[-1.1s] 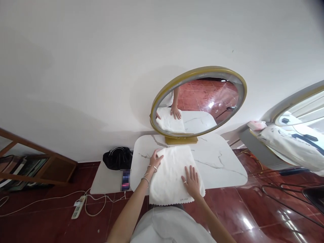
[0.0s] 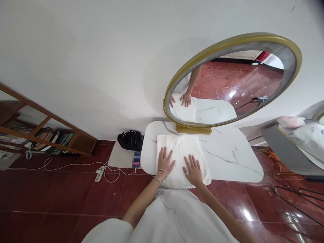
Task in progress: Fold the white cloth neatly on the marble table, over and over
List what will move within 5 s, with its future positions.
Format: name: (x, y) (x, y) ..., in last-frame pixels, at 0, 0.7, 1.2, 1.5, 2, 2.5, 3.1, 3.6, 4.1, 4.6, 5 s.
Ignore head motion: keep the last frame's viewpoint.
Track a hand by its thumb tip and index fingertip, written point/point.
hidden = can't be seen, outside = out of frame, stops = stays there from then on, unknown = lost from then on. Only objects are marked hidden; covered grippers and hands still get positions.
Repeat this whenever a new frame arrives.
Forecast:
white cloth: (180, 161) (168, 148) (168, 145) (166, 141) (165, 156) (171, 160) (217, 156) (228, 152) (227, 143) (228, 153) (218, 158)
left hand: (174, 161)/(172, 150) (163, 145)/(163, 137) (163, 130)/(162, 124) (161, 130)/(160, 124) (156, 150)/(157, 142) (165, 153)/(166, 144) (209, 155)/(211, 146) (219, 148)/(223, 138) (222, 133)/(221, 126) (223, 145)/(224, 136) (209, 164)/(214, 156)
right hand: (184, 168)/(185, 158) (172, 147)/(173, 139) (164, 134)/(165, 127) (163, 131)/(164, 126) (160, 156)/(159, 146) (173, 151)/(174, 142) (219, 154)/(221, 146) (227, 146)/(230, 139) (226, 134)/(228, 127) (228, 144)/(229, 136) (218, 155)/(220, 147)

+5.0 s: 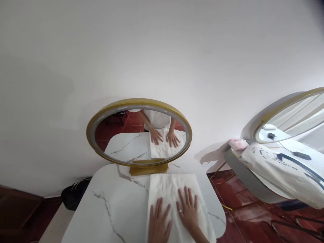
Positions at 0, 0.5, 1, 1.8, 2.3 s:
white cloth: (177, 208) (144, 204) (181, 191) (168, 136) (168, 137)
left hand: (167, 222)/(170, 207) (132, 216)/(132, 206) (162, 195)/(170, 186) (175, 110)/(176, 112) (178, 118)/(181, 118)
right hand: (178, 203)/(179, 190) (149, 206)/(148, 193) unknown

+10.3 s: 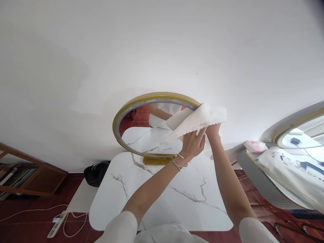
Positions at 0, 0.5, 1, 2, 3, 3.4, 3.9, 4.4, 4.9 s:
white cloth: (198, 123) (198, 135) (193, 164) (186, 172) (186, 188) (189, 187) (205, 199) (219, 238) (199, 202)
left hand: (204, 136)/(206, 125) (200, 148)/(204, 142) (189, 177)/(189, 170) (173, 182)/(172, 170) (193, 199)/(193, 206) (199, 196)/(196, 199) (184, 200)/(184, 196) (174, 215)/(170, 210) (184, 180)/(184, 172)

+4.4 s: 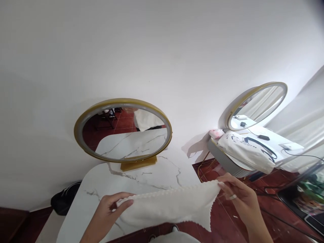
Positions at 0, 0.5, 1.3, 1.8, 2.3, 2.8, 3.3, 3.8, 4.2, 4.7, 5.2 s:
white cloth: (170, 206) (173, 191) (171, 180) (172, 171) (173, 174) (175, 178) (175, 172) (178, 189) (172, 192) (126, 207) (126, 210)
left hand: (133, 200)/(134, 199) (159, 176)/(159, 169) (164, 178)/(164, 168) (163, 162)/(159, 155) unknown
right hand: (219, 185)/(217, 183) (184, 168)/(186, 163) (177, 177)/(175, 168) (169, 164)/(168, 156) (173, 155)/(174, 149) (181, 181)/(180, 170) (180, 166)/(179, 158) (186, 195)/(186, 182) (175, 184)/(176, 173) (132, 198)/(134, 184) (129, 201)/(132, 189)

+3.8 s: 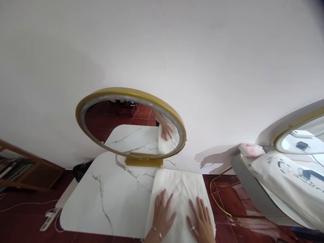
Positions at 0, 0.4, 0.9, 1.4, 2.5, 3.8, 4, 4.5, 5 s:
white cloth: (180, 206) (173, 207) (122, 202) (121, 205) (105, 184) (133, 199) (161, 199) (181, 200) (170, 185)
left hand: (172, 211)/(172, 195) (165, 192)/(164, 179) (120, 188)/(121, 176) (122, 200)/(124, 188) (109, 169)/(107, 160) (126, 197)/(127, 185) (153, 194)/(155, 182) (167, 174)/(164, 168) (171, 159)/(176, 155)
right hand: (188, 217)/(191, 201) (178, 198)/(181, 185) (130, 194)/(134, 181) (126, 197)/(131, 185) (114, 174)/(114, 163) (133, 198)/(134, 185) (160, 197)/(164, 184) (185, 193)/(188, 183) (184, 174)/(184, 174)

